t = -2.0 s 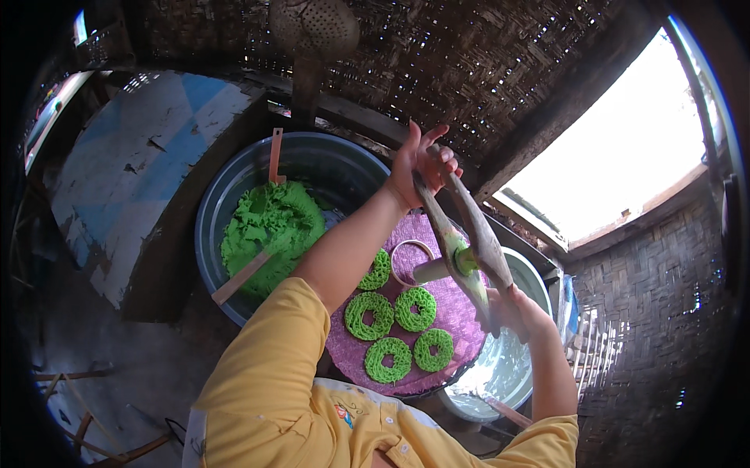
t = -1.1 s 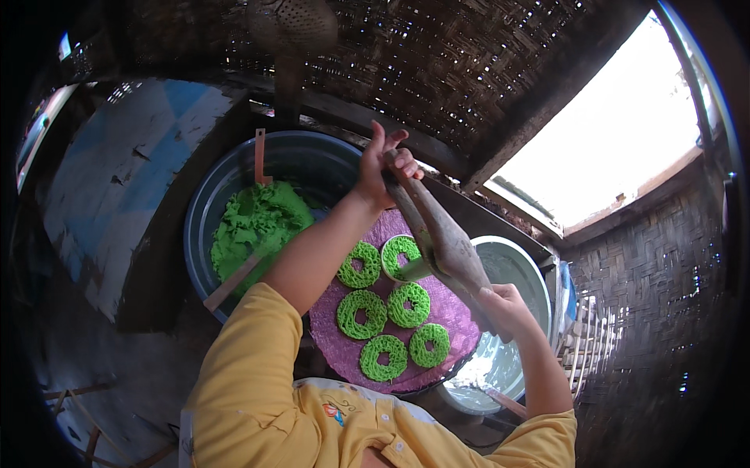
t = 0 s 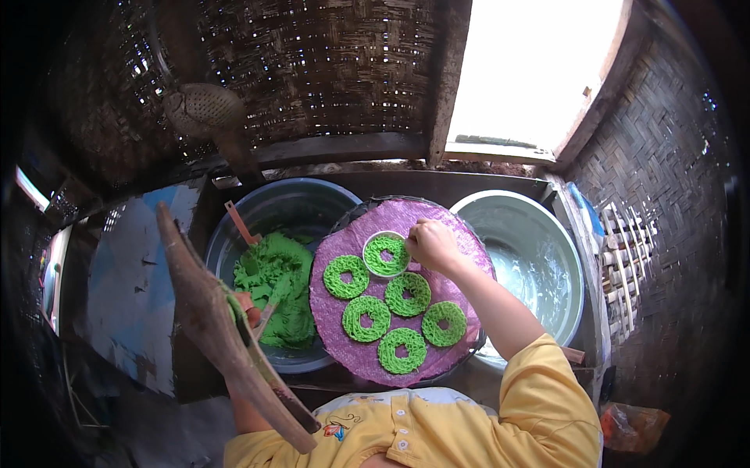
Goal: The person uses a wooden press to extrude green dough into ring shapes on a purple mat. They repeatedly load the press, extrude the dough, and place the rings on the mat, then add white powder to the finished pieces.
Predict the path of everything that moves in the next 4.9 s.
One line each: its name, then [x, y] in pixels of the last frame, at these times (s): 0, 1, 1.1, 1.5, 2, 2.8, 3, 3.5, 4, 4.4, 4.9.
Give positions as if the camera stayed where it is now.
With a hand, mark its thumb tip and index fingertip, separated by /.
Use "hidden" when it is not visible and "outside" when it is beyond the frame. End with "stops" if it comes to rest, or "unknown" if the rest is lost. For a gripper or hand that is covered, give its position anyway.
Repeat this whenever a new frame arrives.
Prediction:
wooden press plunger half with green-coated piston: [213, 328] [172, 335] [171, 332] [177, 340] [203, 344] [433, 295] [434, 314] [426, 318] [418, 302] [437, 296] [450, 283]
wooden press half with metal dough cylinder: [240, 322] [202, 333] [201, 333] [206, 335] [236, 339] [405, 304] [406, 330] [408, 337] [400, 319] [416, 316] [425, 301]
small white ring mold: [386, 254] [400, 336] stops
round purple mat tray: [398, 292] [398, 292] [402, 291] [405, 287] [403, 274] [392, 285] stops
left hand: [235, 313]/[230, 294] [228, 329]/[207, 313] [226, 328]/[206, 308] [228, 339]/[208, 320] [214, 333]/[228, 313] [405, 316]/[408, 280] [310, 204]/[364, 194] [315, 221]/[353, 217] [306, 205]/[344, 204] [365, 233]/[399, 240] [404, 306]/[398, 308]
right hand: [412, 237]/[416, 241] [494, 255]/[500, 256] [488, 245]/[490, 246] [494, 275]/[493, 286] [496, 287]/[491, 295] [463, 346]/[434, 358] [489, 347]/[454, 367] [480, 347]/[476, 367] [467, 334]/[466, 341] [481, 344]/[472, 343] [491, 336]/[476, 332]

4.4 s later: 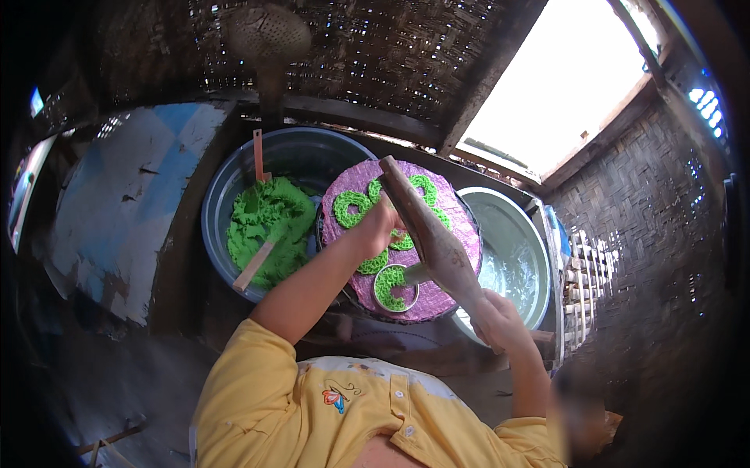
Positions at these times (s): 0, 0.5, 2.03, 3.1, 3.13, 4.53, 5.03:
wooden press plunger half with green-coated piston: [444, 254] [458, 244] [319, 115] [149, 187] [150, 187] [191, 326] [212, 346]
wooden press half with metal dough cylinder: [422, 269] [434, 256] [123, 230] [66, 220] [67, 220] [207, 290] [199, 285]
wooden dough spatula: [255, 264] [255, 264] [255, 264] [309, 269] [308, 269] [305, 278] [304, 267]
left hand: [389, 188]/[411, 204] [412, 259]/[395, 267] [161, 257]/[159, 234] [64, 217]/[74, 189] [63, 221]/[71, 192] [210, 294]/[211, 247] [212, 291]/[214, 242]
right hand: [478, 300]/[466, 302] [488, 294]/[470, 293] [496, 36]/[500, 33] [307, 282]/[319, 271] [300, 278]/[317, 272] [337, 260]/[329, 233] [363, 274]/[328, 252]

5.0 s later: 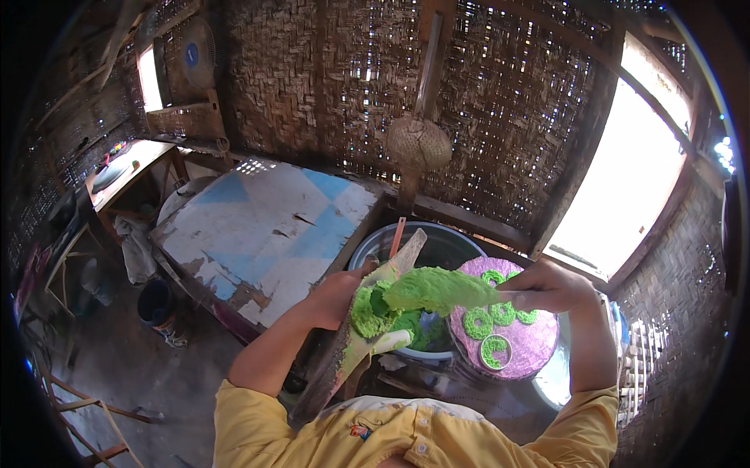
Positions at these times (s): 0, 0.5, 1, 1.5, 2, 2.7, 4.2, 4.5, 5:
wooden press plunger half with green-coated piston: [357, 363] [373, 350] [372, 337] [371, 326] [361, 335] [371, 321] [399, 320] [379, 320] [364, 320]
wooden press half with metal dough cylinder: [366, 314] [369, 312] [379, 287] [364, 282] [356, 277] [364, 287] [378, 274] [353, 269] [324, 257]
wooden dough spatula: [486, 295] [469, 279] [476, 294] [470, 263] [452, 281] [447, 278] [427, 271] [427, 290] [421, 288]
left hand: [376, 320]/[389, 286] [380, 317]/[387, 278] [384, 299]/[381, 274] [368, 291]/[366, 274] [362, 294]/[359, 276] [369, 297]/[365, 269] [385, 280]/[382, 253] [368, 267]/[364, 247] [349, 271]/[339, 247]
right hand: [513, 304]/[491, 294] [485, 281]/[475, 268] [411, 301]/[416, 279] [483, 264]/[482, 254] [466, 286]/[471, 280] [462, 286]/[477, 280] [440, 281]/[444, 275] [431, 300]/[436, 291] [433, 301]/[432, 299]

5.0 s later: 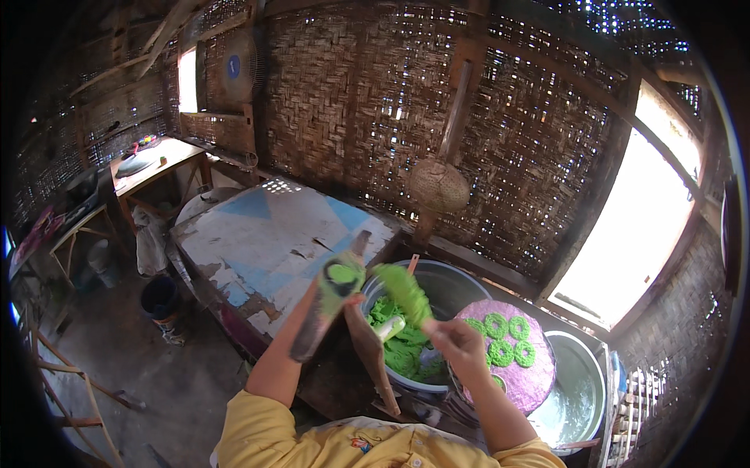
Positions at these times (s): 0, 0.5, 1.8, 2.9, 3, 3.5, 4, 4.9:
wooden press plunger half with green-coated piston: [368, 344] [399, 364] [554, 370] [540, 355] [543, 358] [534, 354] [462, 341] [396, 345]
wooden press half with metal dough cylinder: [339, 281] [328, 285] [521, 371] [516, 368] [519, 372] [509, 365] [476, 360] [427, 351]
small white ring mold: [495, 386] [495, 386] [495, 386] [495, 386] [495, 386] [495, 386] [486, 394] [510, 387]
wooden dough spatula: [427, 321] hidden [402, 351] stops
left hand: [360, 296]/[354, 273] [349, 319]/[364, 280] [514, 393]/[527, 366] [486, 282]/[499, 292] [487, 287]/[501, 297] [476, 269]/[505, 276] [469, 353]/[470, 330] [435, 351]/[433, 335]
right hand: [436, 334]/[435, 332] [454, 349]/[389, 366] [544, 432]/[539, 386] [562, 398]/[539, 400] [567, 399]/[543, 402] [549, 402]/[524, 399] [507, 389]/[507, 387] [528, 386]/[530, 390]

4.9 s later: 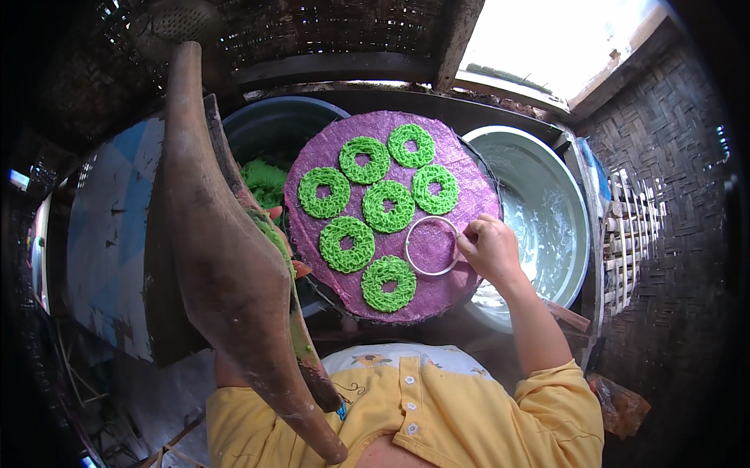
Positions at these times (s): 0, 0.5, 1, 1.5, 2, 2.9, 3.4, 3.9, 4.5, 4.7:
wooden press plunger half with green-coated piston: [232, 275] [358, 224] [524, 245] [504, 221] [487, 201] [438, 170] [243, 241] [242, 243] [267, 235] [296, 229]
wooden press half with metal dough cylinder: [279, 252] [295, 215] [445, 289] [466, 247] [457, 219] [398, 164] [290, 224] [289, 226] [315, 246] [348, 240]
small white ring mold: [432, 246] [425, 247] [425, 247] [425, 247] [425, 247] [425, 247] [424, 245] [428, 242] [471, 222] [469, 222]
left hand: [288, 246]/[279, 221] [341, 242]/[327, 205] [368, 103]/[439, 17] [363, 93]/[412, 84] [348, 77]/[393, 69] [424, 189]/[405, 155] [297, 227]/[282, 189] [299, 232]/[279, 190] [317, 232]/[297, 186] [335, 237]/[312, 184]
right hand: [462, 238]/[468, 240] [443, 332]/[405, 262] [558, 326]/[460, 318] [547, 274]/[509, 287] [522, 257]/[514, 261] [471, 243]/[440, 218] [454, 232]/[460, 233] [459, 231]/[466, 233] [498, 220]/[504, 222] [498, 217]/[504, 220]

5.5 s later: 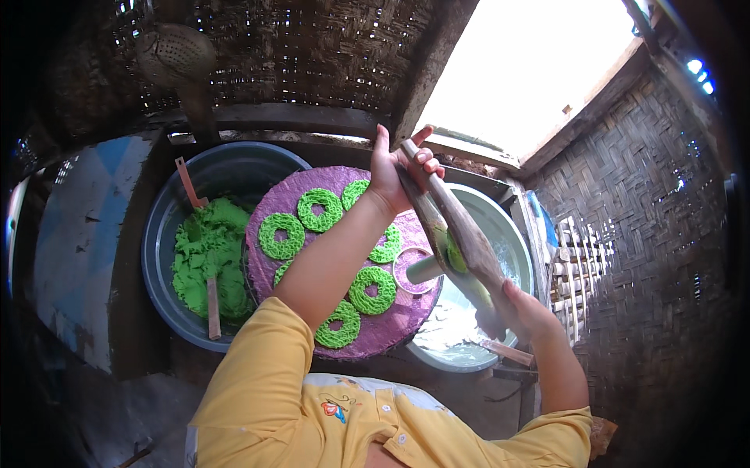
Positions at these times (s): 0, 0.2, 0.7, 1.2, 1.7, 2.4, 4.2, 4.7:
wooden press plunger half with green-coated piston: [471, 243] [468, 245] [448, 236] [446, 259] [485, 256] hidden hidden hidden
wooden press half with metal dough cylinder: [448, 260] [447, 263] [427, 244] [423, 271] [451, 256] hidden hidden hidden
wooden press with white piston: hidden hidden hidden hidden hidden [409, 386] [367, 419] [411, 315]
left hand: [378, 127]/[434, 129] [373, 144]/[421, 147] [355, 131]/[398, 131] [353, 150]/[392, 166] [380, 122]/[400, 140] [290, 393]/[263, 385] [140, 288]/[326, 153] [354, 169]/[403, 149]
right hand: [508, 278]/[478, 304] [502, 281]/[492, 314] [479, 266]/[475, 285] [478, 292]/[470, 308] [470, 352]/[479, 313] [422, 430]/[432, 409] [459, 455]/[365, 409] [503, 350]/[417, 342]

